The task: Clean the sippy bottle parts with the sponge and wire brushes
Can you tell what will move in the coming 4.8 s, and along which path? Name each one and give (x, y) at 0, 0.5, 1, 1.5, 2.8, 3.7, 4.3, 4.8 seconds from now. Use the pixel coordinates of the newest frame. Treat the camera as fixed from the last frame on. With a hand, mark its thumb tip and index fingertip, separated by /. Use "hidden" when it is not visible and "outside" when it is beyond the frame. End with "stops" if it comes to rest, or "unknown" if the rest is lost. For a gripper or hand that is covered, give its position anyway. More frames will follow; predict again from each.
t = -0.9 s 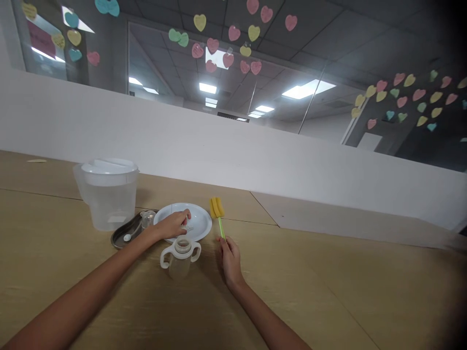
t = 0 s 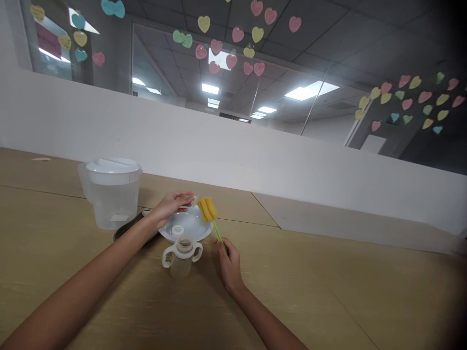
white screw collar ring: (177, 230) (177, 230) (177, 230) (177, 230) (188, 211) (198, 205) (190, 208) (142, 224)
clear nipple with weighted straw: (193, 202) (200, 203) (196, 204) (186, 207) hidden hidden hidden (134, 237)
left hand: (197, 198)/(194, 195) (198, 198)/(198, 197) (197, 195)/(194, 200) (191, 200)/(191, 203) (192, 214)/(187, 218) (201, 209)/(197, 192) (191, 215)/(198, 190) (147, 220)/(149, 214)

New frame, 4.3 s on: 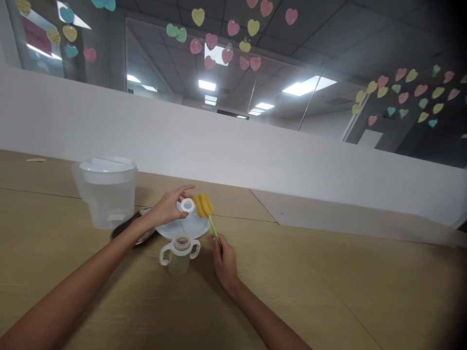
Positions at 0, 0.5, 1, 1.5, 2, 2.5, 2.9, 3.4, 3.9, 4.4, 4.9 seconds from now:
yellow sponge brush with green handle: (208, 215) (211, 214) (208, 215) (209, 214) (220, 215) (198, 221) (207, 228) (204, 227) (198, 219) (219, 208) (218, 210)
clear sippy bottle with white handles: (180, 255) (180, 255) (180, 255) (180, 258) (186, 198) (176, 190) (198, 210) (195, 215) (176, 196) (177, 191) (194, 209)
white screw collar ring: (187, 205) (139, 222) (140, 233) stops
left hand: (188, 213)/(195, 188) (144, 218)/(146, 213) (150, 229)/(148, 225) (178, 264)/(187, 243) (189, 207)/(195, 187) (181, 199)/(193, 197) (200, 222)/(211, 220) (191, 221)/(207, 215) (177, 207)/(194, 200) (180, 202)/(193, 202) (198, 214)/(199, 190)
right hand: (215, 238)/(208, 239) (216, 237)/(210, 241) (214, 237)/(210, 244) (214, 237)/(210, 242) (224, 241)/(222, 237) (214, 246)/(207, 240) (215, 244)/(210, 240) (215, 242)/(210, 241) (214, 239)/(209, 238) (229, 230)/(226, 232) (228, 230)/(224, 232)

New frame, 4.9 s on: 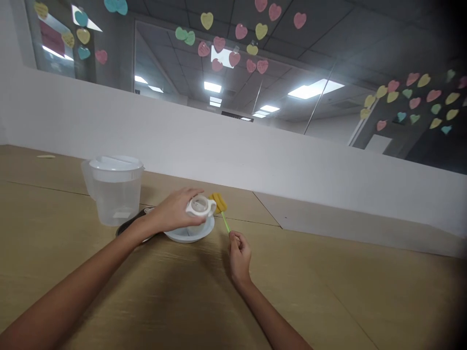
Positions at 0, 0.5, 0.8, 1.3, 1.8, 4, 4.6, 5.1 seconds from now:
yellow sponge brush with green handle: (222, 212) (226, 213) (223, 219) (216, 229) stops
clear sippy bottle with white handles: (198, 210) (206, 257) (200, 259) stops
clear nipple with weighted straw: (133, 232) (133, 232) (133, 232) (133, 232) (133, 232) (136, 214) (186, 215) (188, 220)
thin wire straw brush: (183, 215) (183, 215) (183, 215) (183, 215) (185, 216) (226, 248) (196, 237) (199, 239)
left hand: (203, 215)/(204, 192) (211, 263)/(220, 236) (207, 262)/(215, 233) (192, 220)/(187, 216) (189, 214)/(188, 216) (142, 209)/(142, 206) (182, 213)/(181, 221) (182, 216)/(183, 225)
right hand: (232, 232)/(228, 234) (231, 235)/(228, 234) (225, 240)/(224, 236) (218, 244)/(215, 238) (214, 249)/(212, 241) (232, 235)/(224, 228) (209, 278)/(198, 260) (206, 271)/(197, 255)

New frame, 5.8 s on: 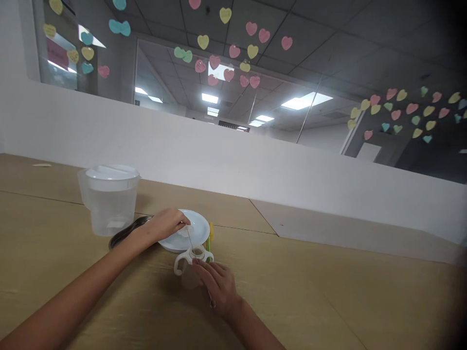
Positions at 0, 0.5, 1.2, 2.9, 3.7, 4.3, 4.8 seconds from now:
clear nipple with weighted straw: (185, 230) (191, 230) (194, 240) (196, 240) (198, 242) (205, 251) (195, 238)
thin wire straw brush: (191, 244) (199, 244) (204, 253) (206, 253) (207, 252) (210, 258) (204, 250)
left hand: (182, 224)/(188, 229) (187, 223)/(189, 228) (195, 232)/(194, 240) (193, 230)/(186, 240) (195, 234)/(193, 242) (204, 243)/(199, 252) (193, 232)/(195, 236)
right hand: (199, 281)/(190, 264) (209, 272)/(200, 255) (216, 274)/(205, 261) (214, 269)/(209, 260) (214, 260)/(210, 259) (212, 260)/(211, 258) (213, 257)/(210, 260)

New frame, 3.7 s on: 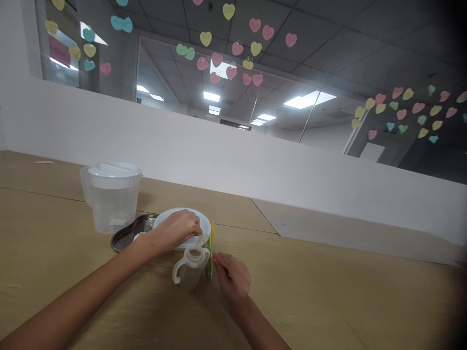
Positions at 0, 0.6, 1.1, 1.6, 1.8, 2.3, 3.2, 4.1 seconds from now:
clear nipple with weighted straw: (200, 240) (207, 250) (197, 236) (192, 231) (190, 228) (187, 226) (186, 235) (186, 221)
thin wire straw brush: (209, 251) (212, 256) (206, 248) (204, 247) (202, 243) (202, 242) (206, 240) (206, 235)
left hand: (197, 233)/(195, 240) (205, 242)/(200, 250) (195, 230)/(197, 235) (189, 228)/(191, 231) (188, 226)/(189, 228) (184, 223)/(186, 224) (183, 236)/(179, 241) (188, 220)/(188, 226)
right hand: (216, 259)/(211, 257) (214, 258)/(212, 257) (214, 255)/(212, 259) (214, 255)/(212, 260) (215, 256)/(213, 261) (216, 257)/(214, 263) (227, 253)/(225, 255) (229, 262)/(231, 262)

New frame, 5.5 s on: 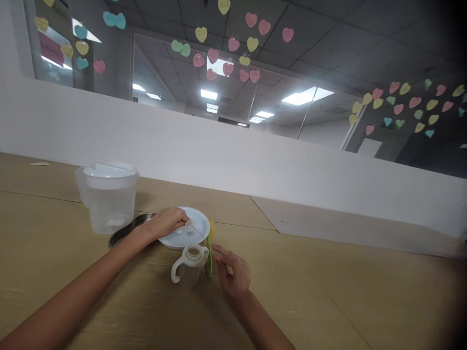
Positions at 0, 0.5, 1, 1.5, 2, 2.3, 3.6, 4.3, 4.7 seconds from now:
clear nipple with weighted straw: (187, 226) (192, 229) (193, 227) (195, 226) (188, 218) (187, 217) (184, 236) (203, 208) (209, 218)
thin wire straw brush: (203, 237) (201, 241) (207, 245) (206, 240) (202, 235) (201, 235) (213, 228) (208, 238) (210, 239)
right hand: (218, 257)/(216, 260) (212, 260)/(208, 263) (213, 258)/(209, 260) (215, 252)/(212, 254) (216, 253)/(212, 256) (215, 254)/(212, 257) (229, 237)/(228, 239) (217, 240)/(214, 239) (217, 240)/(213, 240)

